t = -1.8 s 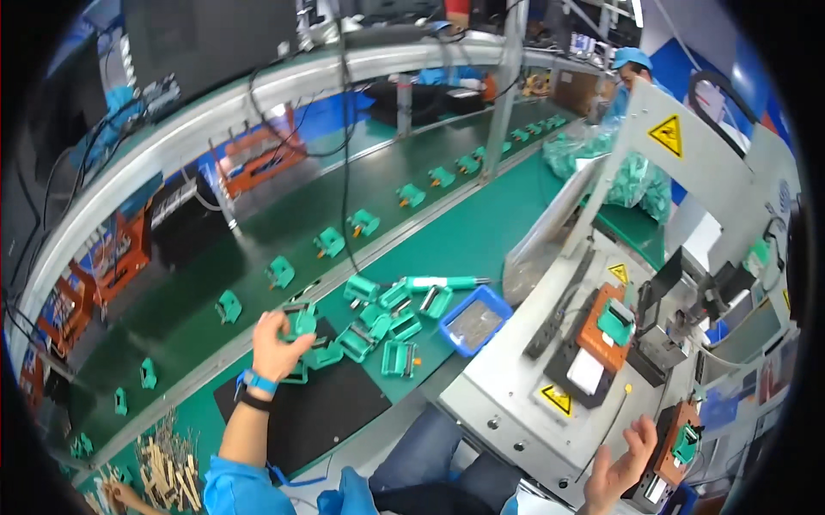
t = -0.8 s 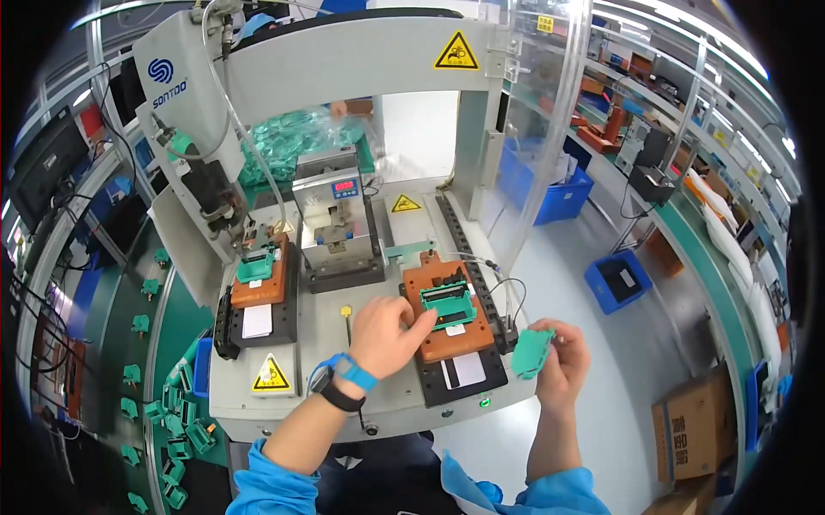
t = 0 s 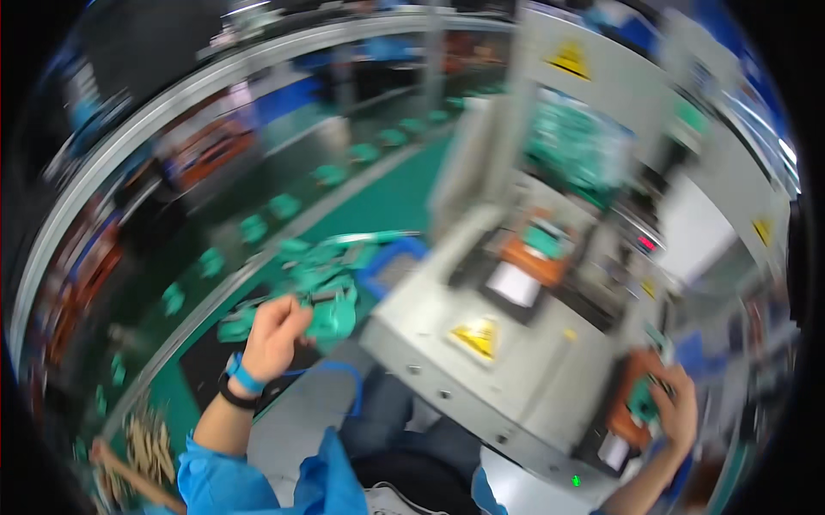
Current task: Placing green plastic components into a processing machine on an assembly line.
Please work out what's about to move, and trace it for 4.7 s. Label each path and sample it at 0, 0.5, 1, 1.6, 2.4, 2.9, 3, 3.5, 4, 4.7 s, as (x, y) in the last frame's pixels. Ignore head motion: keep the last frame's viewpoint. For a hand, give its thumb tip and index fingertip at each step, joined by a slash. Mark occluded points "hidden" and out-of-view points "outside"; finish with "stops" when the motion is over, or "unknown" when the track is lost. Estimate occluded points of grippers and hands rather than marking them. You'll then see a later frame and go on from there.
green plastic housing: (643, 399) hidden hidden hidden hidden hidden hidden hidden hidden (658, 329)
green plastic housing: (329, 315) (129, 328) (119, 332) stops
green plastic housing: (173, 299) (173, 299) (164, 305) (166, 291) (165, 287) (165, 288) (165, 289) (166, 288) (217, 337) (549, 441)
left hand: (303, 313)/(292, 331) (141, 332)/(150, 340) (186, 297)/(179, 312) (190, 303)/(175, 305) (191, 299)/(170, 294) (191, 299)/(170, 294) (190, 299)/(169, 293) (187, 296)/(168, 292) (253, 349)/(225, 320) (492, 413)/(505, 390)

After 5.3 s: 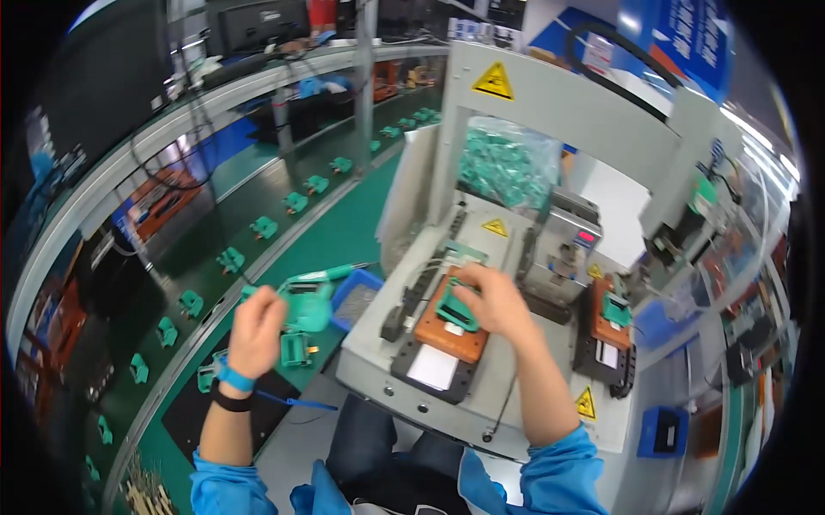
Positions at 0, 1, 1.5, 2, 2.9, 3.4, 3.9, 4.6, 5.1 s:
green plastic housing: (616, 310) (616, 310) (616, 310) (616, 310) (487, 341) (131, 327) (124, 391) (105, 418) (105, 418)
green plastic housing: (302, 306) (87, 445) stops
green plastic housing: (458, 305) (488, 251) stops
green plastic housing: (139, 368) (135, 374) (283, 379) (582, 445) (615, 367) (616, 376) (608, 370) (618, 357) (618, 357)
green plastic housing: (166, 332) (166, 332) (166, 332) (166, 332) (166, 332) (166, 332) (166, 332) (238, 364) (440, 420)
left hand: (282, 305)/(279, 318) (142, 376)/(134, 377) (283, 401)/(274, 373) (544, 456)/(566, 428) (414, 316)/(411, 317) (126, 343)/(134, 350) (135, 387)/(135, 395) (245, 389)/(229, 366) (414, 443)/(439, 412)
right hand: (462, 294)/(463, 279) (477, 357)/(496, 325) (397, 419)/(404, 375) (574, 451)/(585, 437) (607, 357)/(606, 345) (624, 365)/(624, 353) (636, 358)/(641, 350) (416, 410)/(417, 382) (443, 423)/(446, 395)

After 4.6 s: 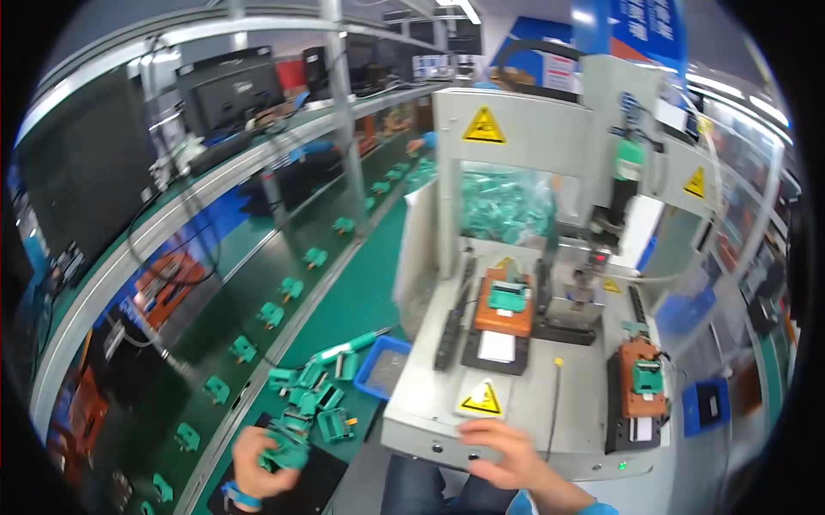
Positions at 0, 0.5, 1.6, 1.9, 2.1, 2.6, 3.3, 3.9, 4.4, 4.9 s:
green plastic housing: (507, 296) (507, 296) (507, 296) (502, 353) (508, 349) (353, 402) (154, 486) (133, 503) stops
green plastic housing: (285, 449) (503, 465) (579, 421) (563, 394) (552, 376) (524, 331) (537, 334) (522, 343) (507, 297) (507, 297)
green plastic housing: (187, 436) (187, 436) (187, 436) (187, 436) (187, 436) (187, 436) (187, 436) (176, 455) (481, 492) (593, 484)
left hand: (296, 470)/(276, 452) (475, 491)/(495, 460) (493, 384)/(474, 354) (488, 358)/(475, 353) (490, 349)/(481, 346) (351, 386)/(351, 395) (168, 476)/(167, 485) (221, 458)/(208, 465) (484, 514)/(491, 493) (568, 514)/(602, 503)
right hand: (472, 463)/(468, 437) (498, 466)/(496, 441) (591, 416)/(592, 406) (589, 399)/(593, 383) (592, 384)/(595, 368) (528, 317)/(523, 307) (515, 332)/(516, 322) (493, 357)/(511, 321) (513, 466)/(506, 430) (578, 486)/(580, 466)

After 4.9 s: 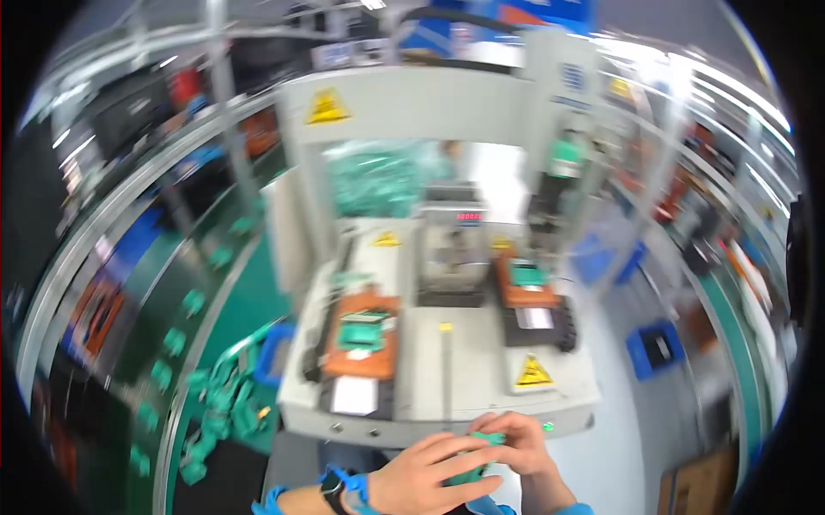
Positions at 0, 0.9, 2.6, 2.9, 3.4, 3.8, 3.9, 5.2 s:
green plastic housing: (526, 274) (526, 274) (111, 495) (120, 512) stops
green plastic housing: (474, 458) (593, 412) (550, 328) (551, 329) (526, 279) stops
green plastic housing: (140, 460) (140, 460) (140, 460) (119, 485) (135, 442) (342, 456) (351, 452) (455, 388)
left hand: (471, 488)/(505, 476) (511, 352)/(501, 351) (135, 512)/outside (145, 497)/(144, 505) (184, 468)/(167, 454) (359, 480)/(329, 453) (366, 477)/(338, 456) (341, 378)/(319, 345)
right hand: (487, 455)/(484, 434) (595, 407)/(596, 396) (554, 314)/(556, 302) (564, 330)/(566, 314) (385, 427)/(387, 405) (359, 453)/(346, 426) (368, 450)/(359, 426) (466, 375)/(469, 372)

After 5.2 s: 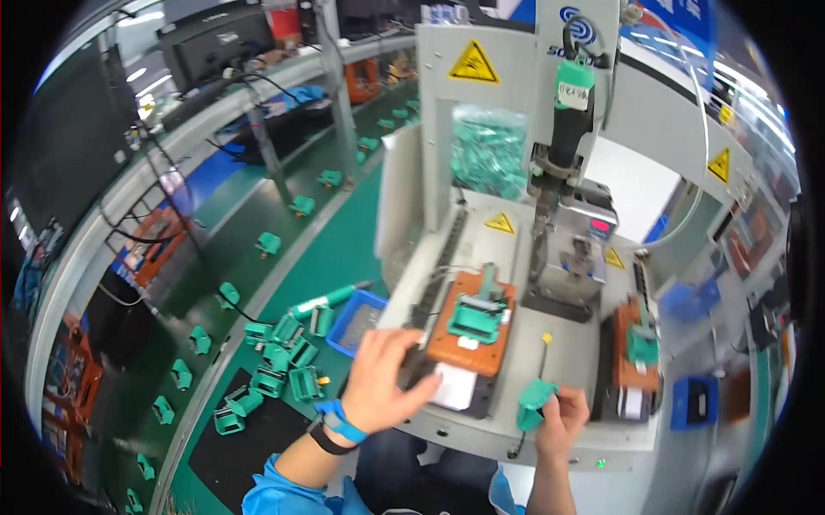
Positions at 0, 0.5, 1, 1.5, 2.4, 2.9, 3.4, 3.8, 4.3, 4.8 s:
green plastic housing: (476, 318) (478, 334) (265, 392) (145, 444) (132, 472) stops
green plastic housing: (642, 344) (642, 344) (642, 344) (642, 344) (642, 344) (642, 344) (642, 344) (642, 344) (642, 344) (645, 377)
green plastic housing: (535, 403) (529, 399) (474, 330) (497, 320) (494, 261) stops
green plastic housing: (162, 411) (162, 411) (162, 411) (162, 411) (223, 455) (342, 488) (530, 477) (658, 459) (661, 454) (688, 434)
left hand: (435, 376)/(421, 335) (455, 332)/(440, 332) (257, 390)/(259, 402) (152, 446)/(161, 451) (285, 464)/(251, 442) (378, 504)/(369, 483) (495, 498)/(516, 489) (576, 461)/(592, 429) (616, 401)/(614, 378) (624, 378)/(607, 381)
right hand: (551, 394)/(554, 392) (546, 382)/(547, 378) (481, 310)/(485, 302) (500, 315)/(502, 293) (387, 431)/(384, 380) (416, 451)/(409, 420) (563, 457)/(569, 442) (660, 452)/(665, 447) (662, 449)/(666, 442) (695, 423)/(699, 412)

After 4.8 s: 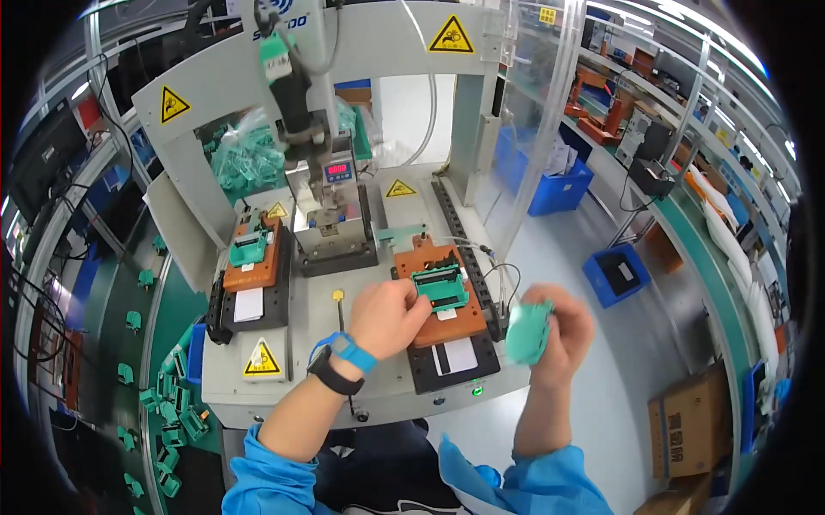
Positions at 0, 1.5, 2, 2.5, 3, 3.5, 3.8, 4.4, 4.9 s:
green plastic housing: (249, 248) (249, 248) (249, 248) (249, 248) (249, 248) (249, 248) (249, 248) (249, 248) (194, 348)
green plastic housing: (527, 332) hidden hidden (469, 278) stops
green plastic housing: (133, 471) outside (162, 504) (158, 511) (294, 461) (353, 394) (353, 394) (372, 380) (283, 292)
green plastic housing: (126, 431) (126, 431) (171, 504) (179, 510) stops
left hand: (427, 299)/(411, 309) (142, 512)/outside (171, 512)/outside (159, 508)/(146, 500) (269, 477)/(256, 460) (267, 440)/(252, 427) (247, 421)/(229, 406) (242, 339)/(230, 329) (169, 364)/(170, 375)

